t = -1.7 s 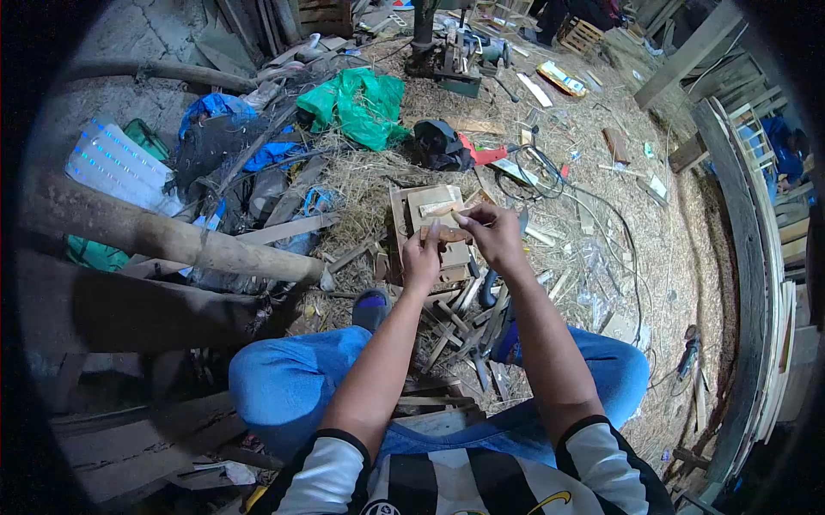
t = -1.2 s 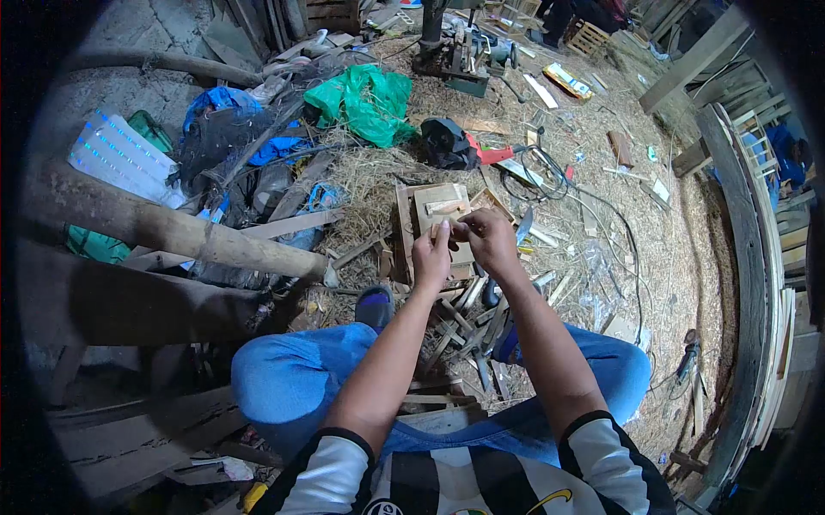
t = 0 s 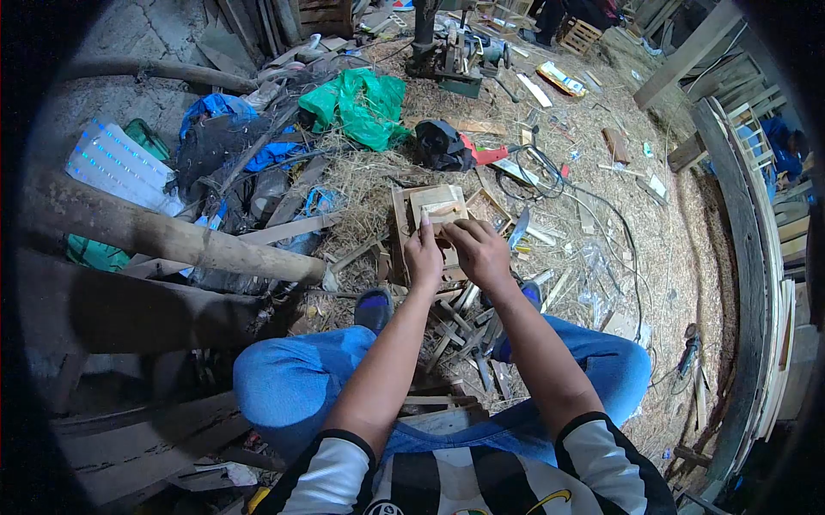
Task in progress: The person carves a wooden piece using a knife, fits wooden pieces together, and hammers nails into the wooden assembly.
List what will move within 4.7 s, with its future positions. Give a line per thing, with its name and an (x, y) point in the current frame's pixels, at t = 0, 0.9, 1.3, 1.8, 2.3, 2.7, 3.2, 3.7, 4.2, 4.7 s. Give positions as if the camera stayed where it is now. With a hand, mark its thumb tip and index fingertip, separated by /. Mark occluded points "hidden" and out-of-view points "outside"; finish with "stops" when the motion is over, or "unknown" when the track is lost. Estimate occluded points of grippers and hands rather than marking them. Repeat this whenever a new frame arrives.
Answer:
claw hammer with wooden handle: hidden hidden (494, 324) (492, 326) (521, 239) (476, 243) (465, 249) stops
left hand: (426, 215)/(444, 228) (431, 216)/(438, 221) (435, 220)/(435, 226) (438, 223)/(439, 227) (434, 227)/(438, 235) (429, 233)/(434, 248) (430, 236)/(435, 253) (432, 236)/(437, 253) (433, 237)/(440, 250) (433, 234)/(440, 245)
right hand: (458, 241)/(451, 227) (486, 260)/(487, 253) (500, 289)/(510, 279) (496, 303)/(510, 285) (515, 254)/(519, 257) (486, 283)/(494, 254) (476, 292)/(483, 259) stops

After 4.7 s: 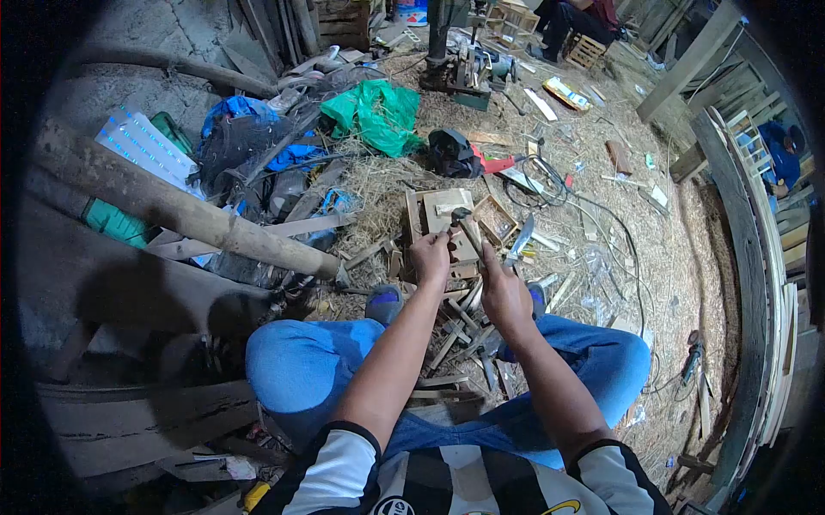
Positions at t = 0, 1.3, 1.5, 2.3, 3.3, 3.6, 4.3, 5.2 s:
T-shaped wooden assembly (orange strip on a stick): (451, 232) (447, 229) (452, 226) (445, 220) (422, 204) (434, 197) (478, 203) (455, 165)
claw hammer with wooden handle: (470, 233) (473, 232) (476, 226) (498, 226) hidden hidden (505, 268) (505, 268)
left hand: (444, 228)/(451, 238) (438, 226)/(447, 242) (438, 227)/(442, 241) (425, 225)/(436, 234) (394, 188)/(403, 191) (387, 158)/(403, 172) (479, 179)/(465, 185) (481, 186)/(483, 203)
right hand: (489, 276)/(489, 244) (494, 265)/(495, 234) (492, 266)/(492, 236) (498, 252)/(507, 232) (465, 243)/(466, 238) (484, 215)/(458, 226) (514, 256)/(522, 218) (500, 237)/(486, 225)

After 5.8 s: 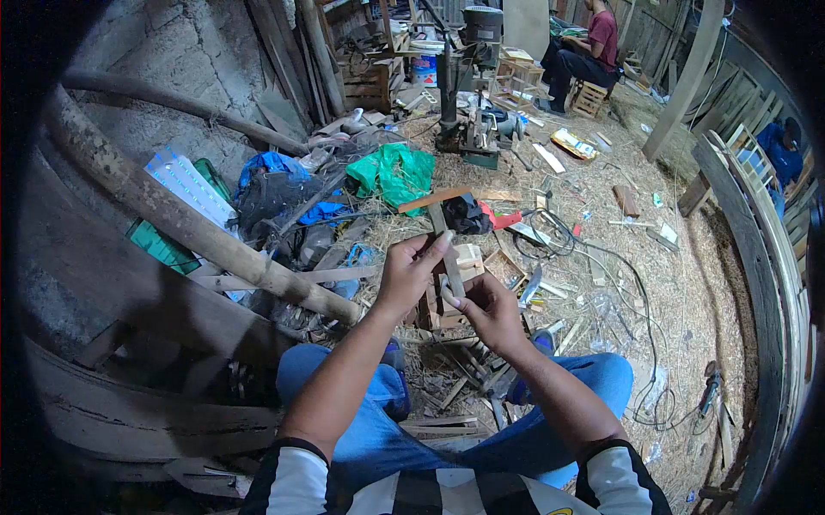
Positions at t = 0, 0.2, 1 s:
T-shaped wooden assembly (orange strip on a stick): (440, 227) (441, 225) (486, 257)
left hand: (446, 238)/(453, 248) (442, 237)/(454, 239) (480, 277)/(483, 278)
right hand: (453, 300)/(464, 294) (450, 304)/(463, 295) (515, 250)/(517, 239)

